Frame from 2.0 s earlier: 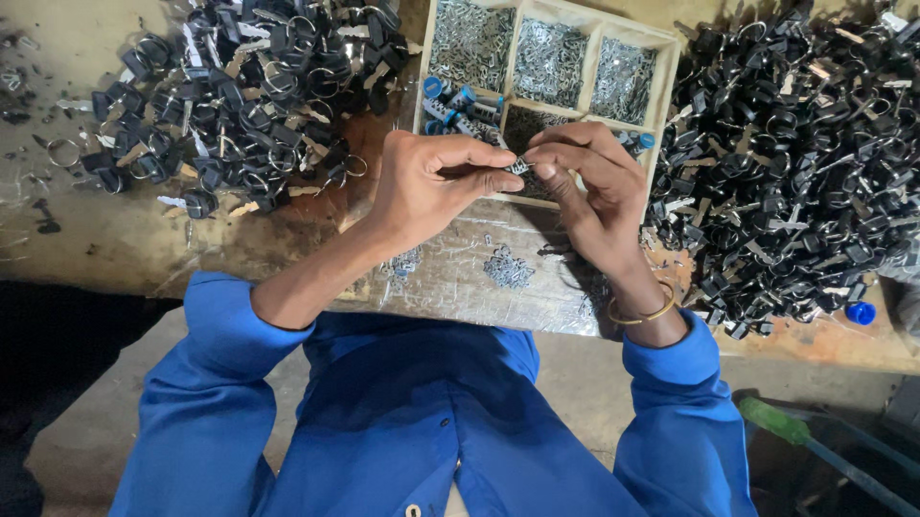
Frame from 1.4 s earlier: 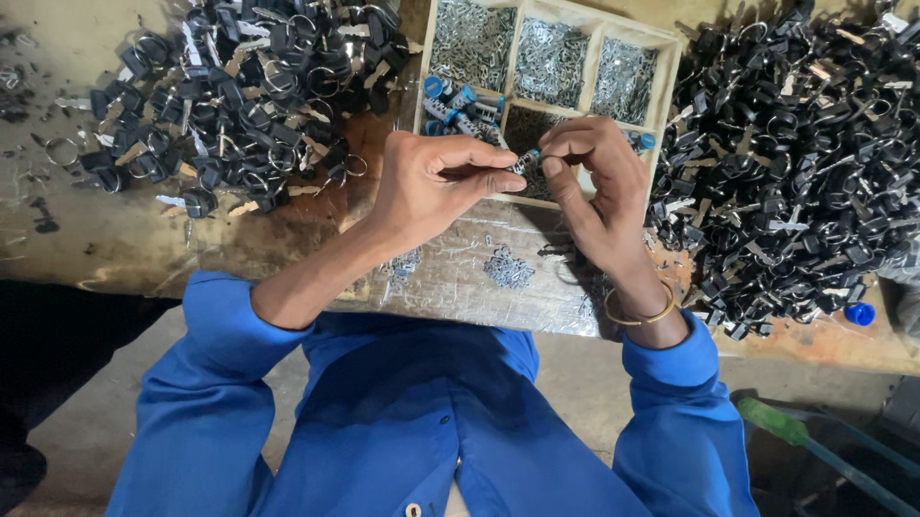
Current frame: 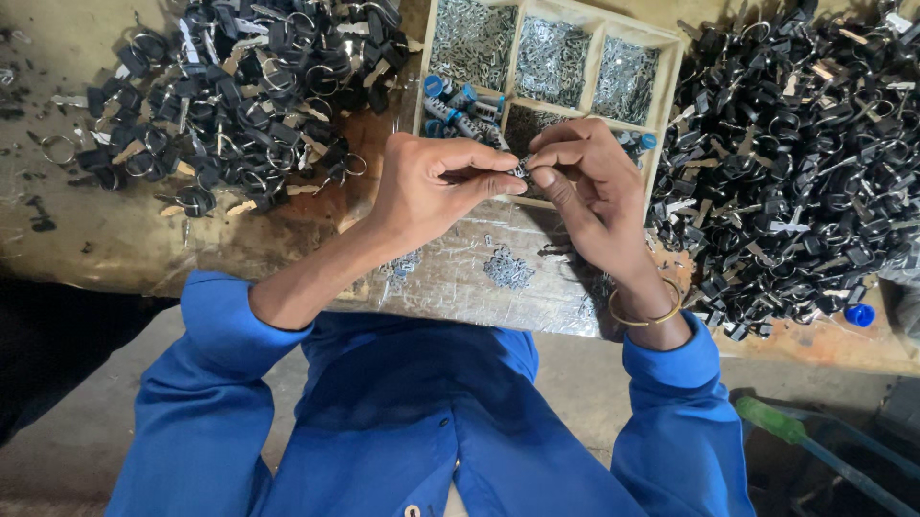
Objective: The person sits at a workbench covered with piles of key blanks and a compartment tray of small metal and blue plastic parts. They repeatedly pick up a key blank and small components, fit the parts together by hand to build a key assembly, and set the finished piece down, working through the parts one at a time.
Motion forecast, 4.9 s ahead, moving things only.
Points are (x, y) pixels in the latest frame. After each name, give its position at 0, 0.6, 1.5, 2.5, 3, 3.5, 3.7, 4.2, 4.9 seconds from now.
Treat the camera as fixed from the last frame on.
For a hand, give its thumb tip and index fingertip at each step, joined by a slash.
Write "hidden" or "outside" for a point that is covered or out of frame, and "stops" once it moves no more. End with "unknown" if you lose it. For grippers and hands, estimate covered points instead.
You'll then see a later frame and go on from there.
right hand: (535, 174)/(537, 164) (537, 173)/(537, 159) (531, 176)/(530, 164) (545, 157)/(554, 144) (526, 169)/(522, 157) (544, 161)/(542, 153) (536, 164)/(538, 150) (547, 151)/(553, 140) (535, 173)/(539, 158)

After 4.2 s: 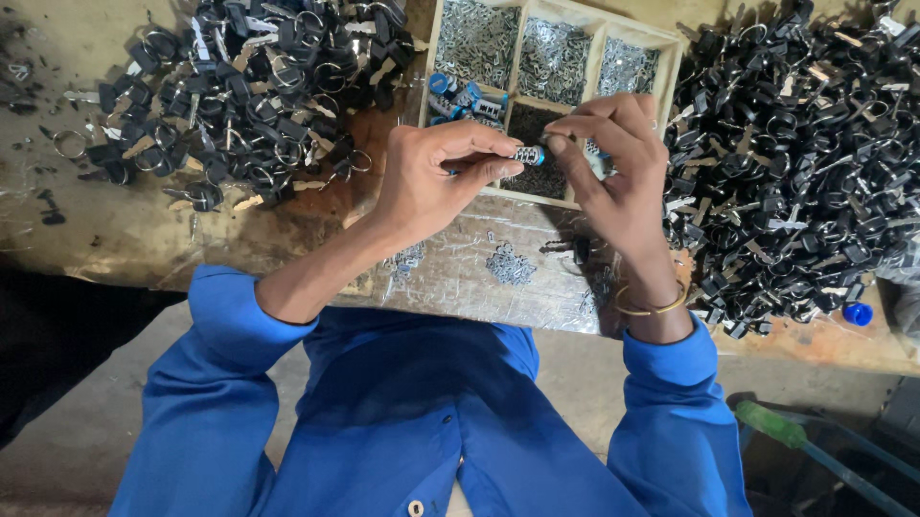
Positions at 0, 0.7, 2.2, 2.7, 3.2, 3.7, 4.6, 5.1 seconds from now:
blue-capped lock cylinder: (528, 154) (523, 155) (523, 158) (521, 159) (513, 177) (452, 318) (462, 339) (450, 336)
left hand: (511, 163)/(511, 147) (512, 168)/(514, 150) (508, 166)/(508, 153) (504, 171)/(503, 157) (499, 190)/(493, 170) (442, 327)/(446, 304) (451, 351)/(454, 330) (431, 345)/(438, 329)
right hand: (553, 141)/(559, 131) (541, 162)/(545, 147) (537, 155)/(532, 146) (551, 191)/(548, 174) (567, 301)/(572, 287) (536, 356)/(556, 334) (485, 359)/(496, 352) (477, 337)/(477, 316)

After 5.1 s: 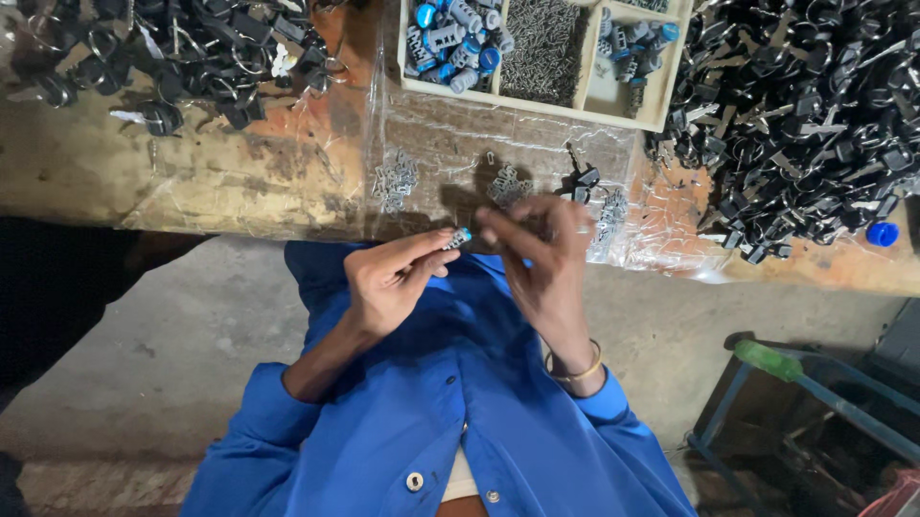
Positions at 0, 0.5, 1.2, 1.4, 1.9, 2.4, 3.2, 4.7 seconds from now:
blue-capped lock cylinder: (456, 238) (436, 236) (464, 246) (474, 252) (474, 254) (475, 254) (483, 260) (409, 244)
left hand: (436, 249)/(442, 230) (428, 256)/(422, 232) (458, 263)/(453, 240) (462, 271)/(462, 254) (464, 274)/(461, 250) (468, 273)/(463, 248) (474, 276)/(472, 259) (398, 258)/(395, 238)
right hand: (485, 235)/(485, 210) (483, 271)/(474, 249) (480, 257)/(491, 241) (483, 267)/(495, 260) (554, 271)/(572, 247) (549, 280)/(555, 273) (491, 278)/(496, 265) (441, 262)/(442, 244)

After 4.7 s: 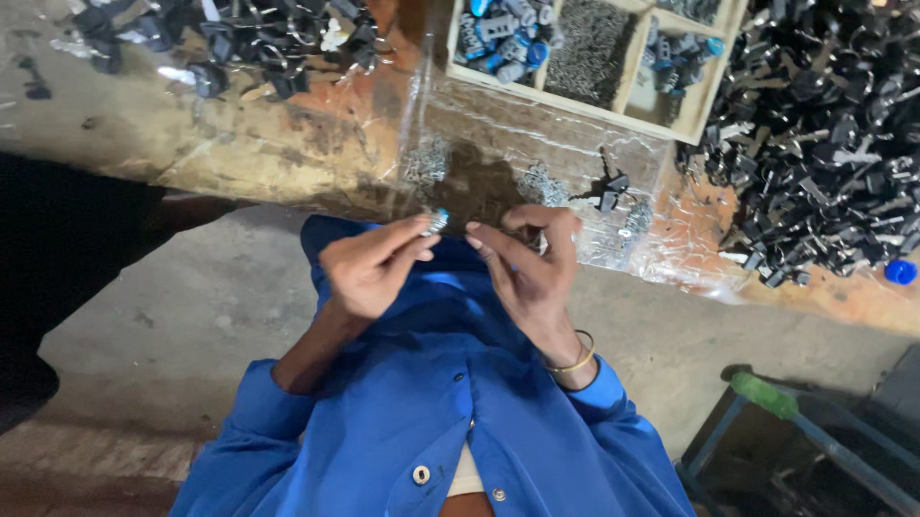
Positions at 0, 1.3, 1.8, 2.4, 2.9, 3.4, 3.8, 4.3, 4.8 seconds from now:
blue-capped lock cylinder: (434, 223) (433, 224) (441, 225) (439, 228) (389, 219) (422, 227) (435, 225) (441, 227) (426, 230)
left hand: (422, 236)/(421, 216) (422, 243)/(418, 217) (419, 246)/(420, 226) (422, 249)/(420, 229) (372, 233)/(370, 215) (407, 241)/(406, 220) (422, 239)/(422, 217) (423, 246)/(422, 229) (409, 243)/(411, 222)
right hand: (466, 243)/(470, 223) (460, 242)/(464, 224) (439, 248)/(455, 236) (443, 251)/(459, 239) (416, 247)/(428, 221) (484, 229)/(479, 215) (458, 239)/(460, 229) (445, 243)/(450, 233) (451, 232)/(452, 209)

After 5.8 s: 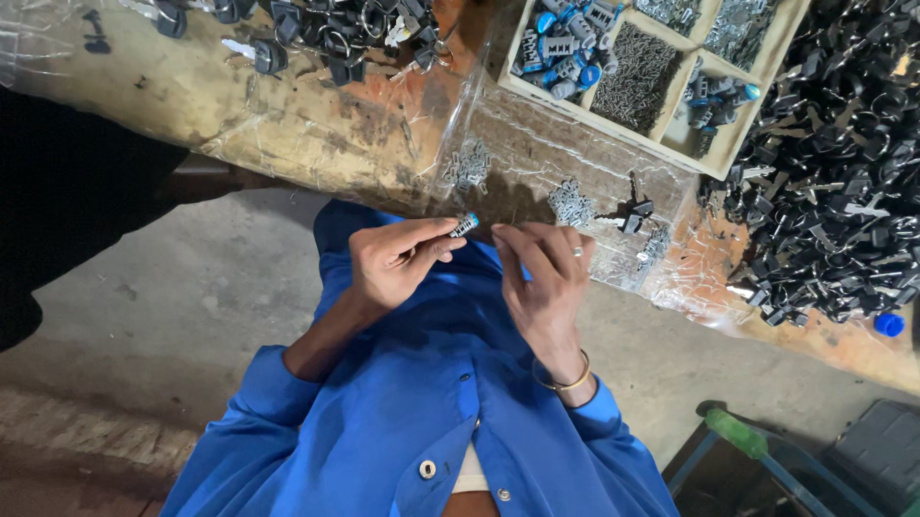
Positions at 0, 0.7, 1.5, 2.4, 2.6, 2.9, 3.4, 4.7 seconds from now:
blue-capped lock cylinder: (464, 225) (461, 227) (496, 237) (495, 239) (495, 237) (495, 255) (510, 274) (516, 272)
pair of black-headed keys on a ring: (635, 214) (635, 214) (635, 214) (635, 214) (635, 214) (635, 214) (635, 214) (540, 277)
left hand: (448, 239)/(451, 217) (443, 243)/(444, 224) (483, 251)/(485, 229) (475, 252)/(484, 235) (477, 250)/(484, 234) (482, 268)/(487, 242) (505, 280)/(500, 266) (507, 279)/(509, 267)
right hand: (498, 242)/(501, 231) (462, 242)/(488, 216) (512, 255)/(522, 250) (498, 258)/(515, 250) (493, 256)/(513, 248) (503, 271)/(511, 241) (544, 285)/(548, 269) (530, 279)/(557, 280)

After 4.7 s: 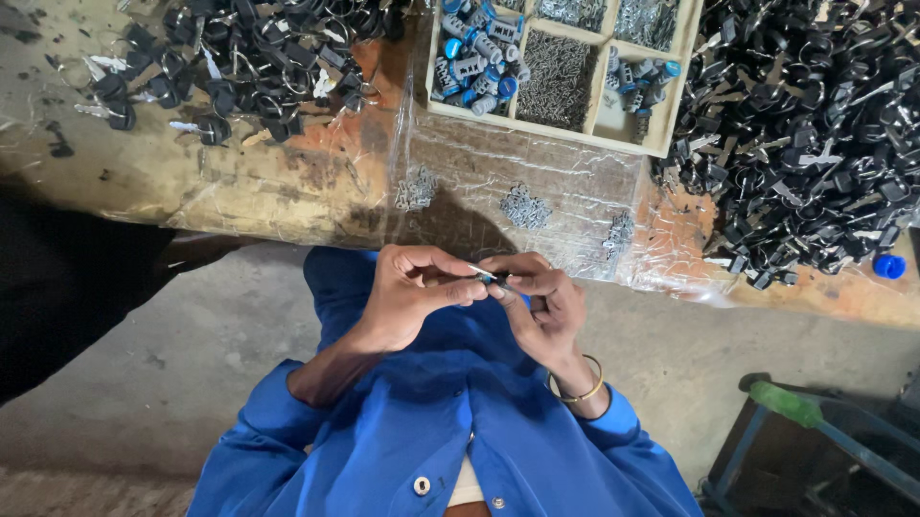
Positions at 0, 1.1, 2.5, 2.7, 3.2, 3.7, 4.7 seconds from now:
blue-capped lock cylinder: (479, 280) (460, 277) hidden hidden hidden hidden hidden
second set of black-headed keys: hidden hidden hidden (708, 171) (682, 174) (724, 201) (652, 199)
left hand: (471, 288)/(472, 276) (451, 279)/(433, 271) (445, 327)/(445, 312) (461, 279)/(463, 268) (538, 155)/(534, 142) (635, 100)/(633, 99) (669, 56)/(702, 8)
right hand: (494, 284)/(519, 280) (515, 288)/(518, 278) (695, 161)/(728, 116) (696, 186)/(715, 163) (689, 190)/(717, 164) (708, 188)/(726, 179) (639, 197)/(659, 189)

